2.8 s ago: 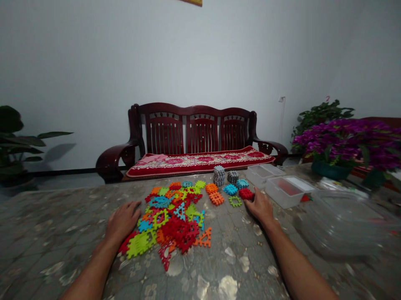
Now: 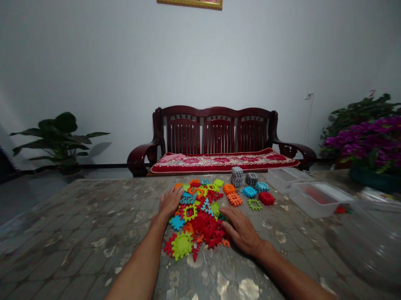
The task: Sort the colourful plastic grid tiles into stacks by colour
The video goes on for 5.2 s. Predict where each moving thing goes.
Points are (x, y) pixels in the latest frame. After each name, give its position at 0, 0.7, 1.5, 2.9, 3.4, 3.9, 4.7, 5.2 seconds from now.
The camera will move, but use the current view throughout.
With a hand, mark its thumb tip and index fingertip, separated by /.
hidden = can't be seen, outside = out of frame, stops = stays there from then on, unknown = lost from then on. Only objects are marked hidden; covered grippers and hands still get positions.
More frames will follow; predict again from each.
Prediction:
red gear tile: hidden hidden hidden (246, 218) (246, 211) (267, 194) stops
right hand: (224, 223)/(218, 212) (222, 232)/(219, 216) (234, 215)/(229, 210) (249, 223)/(248, 208) (249, 216)/(251, 200) (270, 195)/(279, 187) (265, 201)/(280, 189) (266, 200)/(280, 188)

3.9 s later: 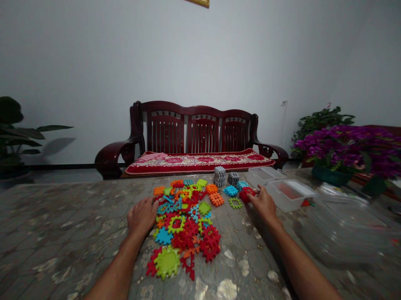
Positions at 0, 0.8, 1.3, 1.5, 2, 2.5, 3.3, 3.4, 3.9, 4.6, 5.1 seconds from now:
red gear tile: (211, 236) (211, 236) (211, 236) (211, 236) (211, 236) (211, 236) (224, 213) (226, 211) (225, 212) (252, 192) (251, 192)
right hand: (250, 193)/(258, 185) (245, 200)/(258, 187) (246, 198)/(258, 187) (248, 199)/(261, 189) (250, 199)/(263, 189) (214, 235)/(214, 216) (233, 219)/(224, 209) (235, 219)/(225, 208) (228, 217)/(226, 204) (256, 195)/(260, 186) (255, 194)/(259, 186)

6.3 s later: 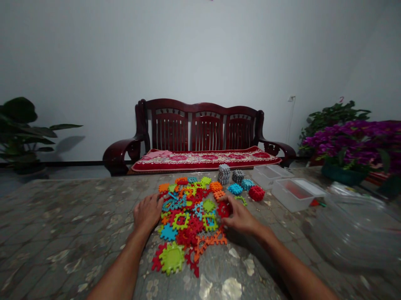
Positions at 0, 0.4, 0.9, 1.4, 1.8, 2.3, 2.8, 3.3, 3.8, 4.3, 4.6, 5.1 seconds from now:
red gear tile: (224, 210) (230, 205) (233, 216) (234, 214) (236, 205) (258, 188) stops
right hand: (223, 222)/(218, 205) (230, 206)/(225, 200) (232, 210)/(231, 208) (239, 224)/(230, 208) (240, 211)/(235, 195) (261, 189)/(264, 179) (255, 191)/(262, 181) (238, 196)/(234, 191) (231, 195)/(227, 194) (230, 195)/(228, 195) (231, 191)/(232, 193) (228, 199)/(227, 201)

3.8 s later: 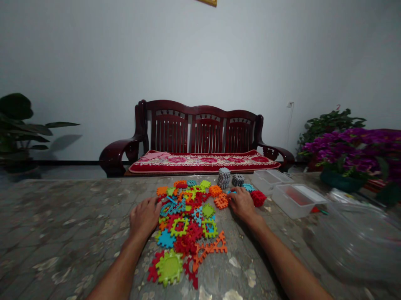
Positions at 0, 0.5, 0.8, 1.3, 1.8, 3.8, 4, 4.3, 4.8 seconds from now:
left hand: (158, 202)/(158, 200) (158, 202)/(158, 200) (158, 202)/(158, 200) (158, 203)/(158, 200) (158, 203)/(158, 199) (162, 200)/(165, 194) stops
right hand: (231, 200)/(227, 198) (230, 199)/(228, 199) (231, 196)/(231, 197) (228, 204)/(227, 206) (219, 207)/(223, 194) (189, 181)/(196, 180) (188, 182)/(196, 183) (193, 183)/(191, 186) (199, 204)/(196, 200)

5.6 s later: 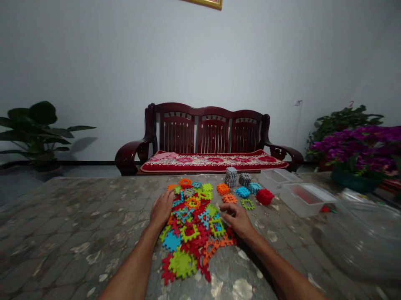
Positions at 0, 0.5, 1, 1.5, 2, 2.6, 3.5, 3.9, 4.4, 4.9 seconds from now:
green square frame tile: (217, 227) (219, 222) (244, 202) (247, 206) (238, 214) stops
right hand: (220, 213)/(217, 208) (220, 232)/(213, 213) (243, 208)/(239, 195) (249, 213)/(241, 201) (239, 220)/(234, 213) (228, 190)/(226, 194) (224, 189)/(224, 194) (228, 187)/(226, 191) (237, 201)/(234, 205) (231, 199)/(230, 204)

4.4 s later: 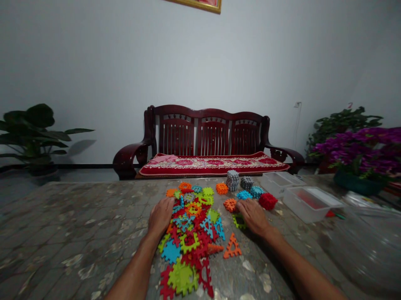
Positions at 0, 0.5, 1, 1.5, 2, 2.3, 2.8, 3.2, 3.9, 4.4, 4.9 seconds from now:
green square frame tile: (239, 222) (239, 222) (239, 220) (234, 211) stops
small stack of orange tiles: (231, 205) (227, 199) stops
left hand: (171, 200)/(176, 201) (171, 202)/(175, 200) (171, 200)/(175, 201) (171, 200)/(174, 200) (170, 200)/(174, 201) (166, 198)/(172, 199) (160, 205)/(165, 201) (157, 214)/(159, 209) (158, 213)/(160, 207) stops
right hand: (239, 206)/(236, 210) (233, 204)/(232, 209) (239, 226)/(237, 222) (240, 216)/(236, 211) (250, 217)/(245, 214) (252, 216)/(246, 212) (259, 215)/(252, 212) (251, 229)/(244, 231) (245, 236)/(238, 238) (246, 235)/(238, 236) (246, 233)/(237, 234)

